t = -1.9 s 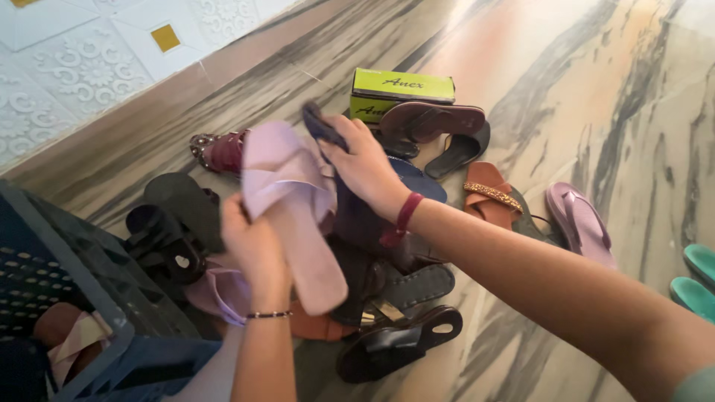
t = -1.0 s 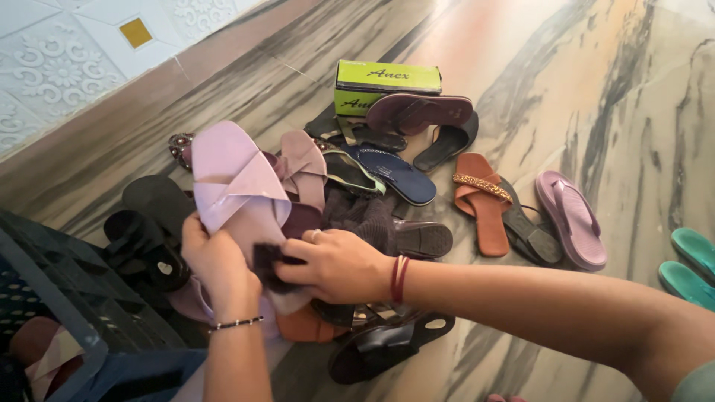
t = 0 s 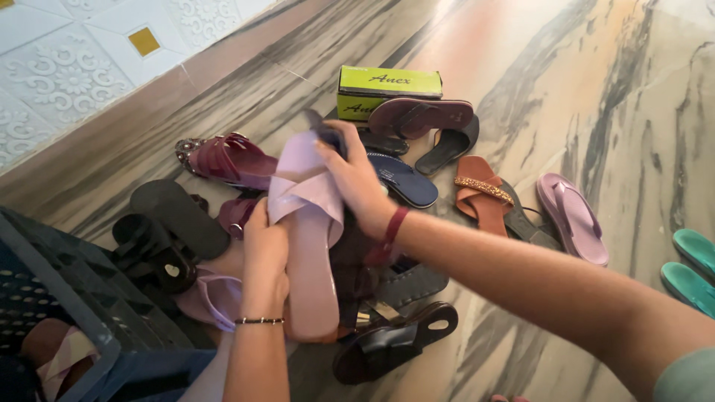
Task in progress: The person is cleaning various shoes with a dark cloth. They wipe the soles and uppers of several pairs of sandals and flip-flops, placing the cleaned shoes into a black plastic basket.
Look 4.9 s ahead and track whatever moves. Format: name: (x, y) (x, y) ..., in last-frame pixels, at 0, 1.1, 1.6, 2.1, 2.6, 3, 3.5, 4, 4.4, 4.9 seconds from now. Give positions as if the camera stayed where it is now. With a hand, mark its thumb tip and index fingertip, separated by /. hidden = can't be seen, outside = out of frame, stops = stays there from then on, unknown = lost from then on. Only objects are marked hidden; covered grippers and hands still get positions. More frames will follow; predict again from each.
pink cross-strap slide sandal: (307, 229) (286, 213) (276, 229) (269, 223) (298, 236) (312, 249) (316, 240) (313, 246) stops
dark cloth: (352, 223) (353, 247) (350, 222) (357, 222) (344, 256) (350, 251) (348, 218) (350, 218) (351, 212) (347, 208)
left hand: (288, 212)/(292, 194) (238, 187)/(292, 189) (197, 199)/(261, 209) (207, 195)/(253, 205) (272, 188)/(298, 193) (301, 196)/(287, 244) (294, 186)/(279, 175) (290, 191)/(287, 184) stops
right hand: (320, 149)/(324, 128) (301, 160)/(293, 147) (298, 252)/(274, 215) (285, 233)/(263, 202) (290, 183)/(282, 145) (306, 166)/(319, 137) (311, 147)/(314, 134) (294, 176)/(295, 144) (297, 164)/(290, 141) (293, 165)/(290, 147)

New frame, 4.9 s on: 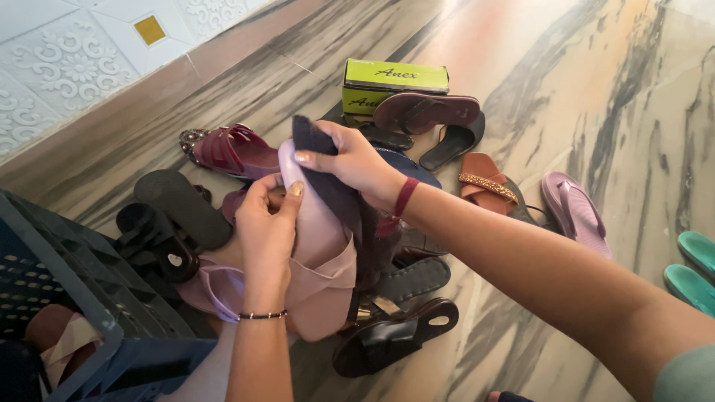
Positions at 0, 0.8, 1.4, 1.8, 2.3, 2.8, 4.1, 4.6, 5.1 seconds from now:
pink cross-strap slide sandal: (317, 240) (256, 212) (300, 223) (298, 213) (320, 211) (313, 210) (292, 166) (124, 219) outside
dark cloth: (352, 203) (334, 245) (360, 224) (364, 219) (373, 203) (349, 226) (340, 245) (311, 278) (311, 278)
left hand: (299, 186)/(293, 179) (205, 185)/(216, 176) (287, 199)/(286, 168) (265, 199)/(265, 192) (304, 192)/(309, 193) (292, 188)/(301, 191) (279, 146)/(270, 147) (85, 197)/(81, 187) outside
right hand: (298, 159)/(295, 141) (285, 190)/(276, 191) (310, 200)/(299, 181) (312, 159)/(318, 143) (334, 100)/(338, 97) (319, 133)/(332, 99) (301, 168)/(325, 114) (251, 254)/(249, 241) outside

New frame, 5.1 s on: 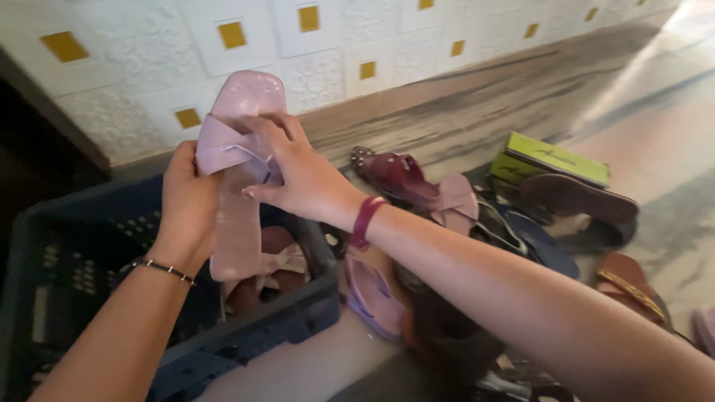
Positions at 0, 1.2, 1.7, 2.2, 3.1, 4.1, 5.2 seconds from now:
pink cross-strap slide sandal: (239, 173) (238, 286) (242, 286) (256, 246) stops
pink cross-strap slide sandal: (456, 203) (456, 203) (456, 203) (456, 203) (456, 203) (465, 184) (477, 148)
dark cloth: (452, 324) (452, 324) (452, 324) (452, 324) (482, 320) (486, 267) (527, 243)
left hand: (225, 153)/(225, 144) (213, 280)/(221, 257) (228, 268)/(221, 240) (388, 213)/(377, 203) (487, 284)/(484, 270) (461, 211)/(462, 187) (473, 162)/(472, 151)
right hand: (251, 195)/(246, 120) (247, 264)/(227, 255) (229, 239)/(220, 238) (400, 201)/(401, 198) (523, 300)/(510, 275) (506, 206)/(500, 200) (535, 208)/(523, 186)

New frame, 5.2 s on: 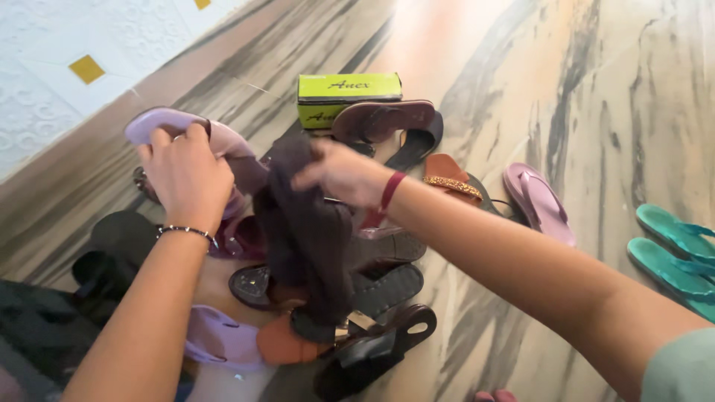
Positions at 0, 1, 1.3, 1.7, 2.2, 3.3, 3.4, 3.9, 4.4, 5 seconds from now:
pink cross-strap slide sandal: (207, 140) (223, 203) (257, 229) (280, 236) (291, 222) (262, 250) (257, 251) (264, 244) (260, 236) (258, 239)
dark cloth: (307, 223) (297, 209) (315, 240) (329, 254) (339, 252) (298, 207) (301, 197) (306, 198) (304, 232) (314, 238)
left hand: (215, 157)/(205, 145) (229, 179)/(218, 165) (244, 178)/(248, 181) (276, 192)/(272, 175) (272, 207)/(245, 186) (254, 220)/(251, 216) (252, 220)/(254, 215) (255, 217)/(250, 213) (235, 205)/(231, 211) (231, 217)/(232, 212)
right hand: (298, 182)/(282, 159) (286, 154)/(293, 136) (267, 174)/(266, 163) (269, 168)/(266, 175) (294, 161)/(302, 160) (280, 212)/(268, 200) (284, 193)/(266, 180) (312, 190)/(281, 164) (288, 193)/(275, 172) (306, 203)/(285, 192)

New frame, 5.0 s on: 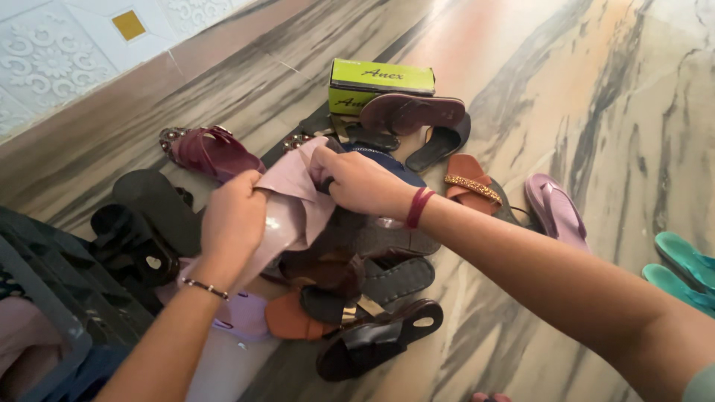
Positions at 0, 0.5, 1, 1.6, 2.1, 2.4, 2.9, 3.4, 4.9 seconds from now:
pink cross-strap slide sandal: (285, 212) (294, 213) (284, 205) (288, 214) (303, 211) (321, 213) (254, 176) (279, 200) (211, 240)
dark cloth: (341, 218) (335, 209) (337, 222) (341, 192) (348, 169) (368, 186) (307, 188) (328, 245) (267, 311)
left hand: (264, 186)/(264, 182) (283, 187)/(272, 190) (266, 176)/(266, 175) (266, 169)/(264, 175) (290, 173)/(283, 178) (308, 183)/(306, 187) (229, 159)/(237, 157) (264, 183)/(256, 165) (114, 240)/(241, 208)
right hand: (337, 184)/(318, 171) (330, 176)/(306, 157) (341, 185)/(324, 161) (319, 147)/(303, 111) (323, 123)/(318, 104) (356, 101)/(345, 123) (289, 179)/(283, 156) (295, 172)/(295, 157) (232, 356)/(199, 299)

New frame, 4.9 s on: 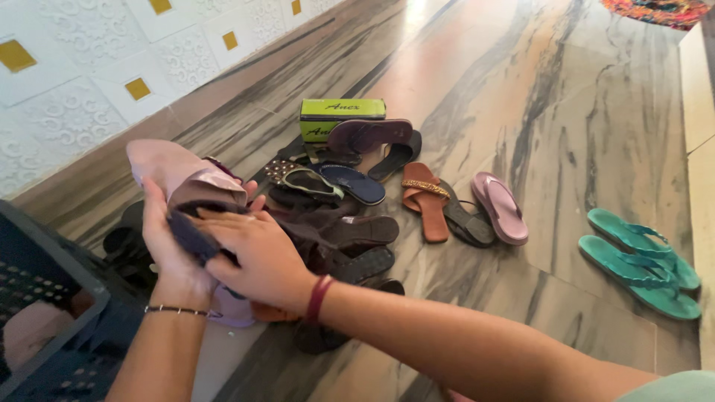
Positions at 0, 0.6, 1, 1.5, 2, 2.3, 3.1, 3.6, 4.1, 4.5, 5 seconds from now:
pink cross-strap slide sandal: (201, 192) (198, 164) (172, 176) (196, 177) (165, 179) (163, 176) (179, 137) (129, 88) (113, 81) (159, 100) (194, 110)
dark cloth: (240, 234) (260, 215) (241, 244) (254, 238) (241, 236) (253, 251) (260, 239) (221, 165) (231, 147) (205, 163) (230, 172)
left hand: (137, 183)/(223, 174) (165, 166)/(222, 151) (98, 168)/(174, 145) (164, 170)/(217, 156) (106, 177)/(172, 156) (130, 170)/(180, 164) (177, 120)/(192, 122) (115, 68)/(127, 68) (63, 70)/(119, 64) (129, 103)/(186, 106) (165, 108)/(204, 117)
right hand: (215, 263)/(192, 223) (213, 208)/(210, 192) (231, 284)/(201, 230) (224, 225)/(219, 178) (221, 261)/(207, 212) (214, 243)/(205, 205) (219, 175)/(211, 167) (173, 77)/(167, 83) (225, 28)/(218, 34) (164, 139)/(163, 122) (198, 154)/(199, 123)

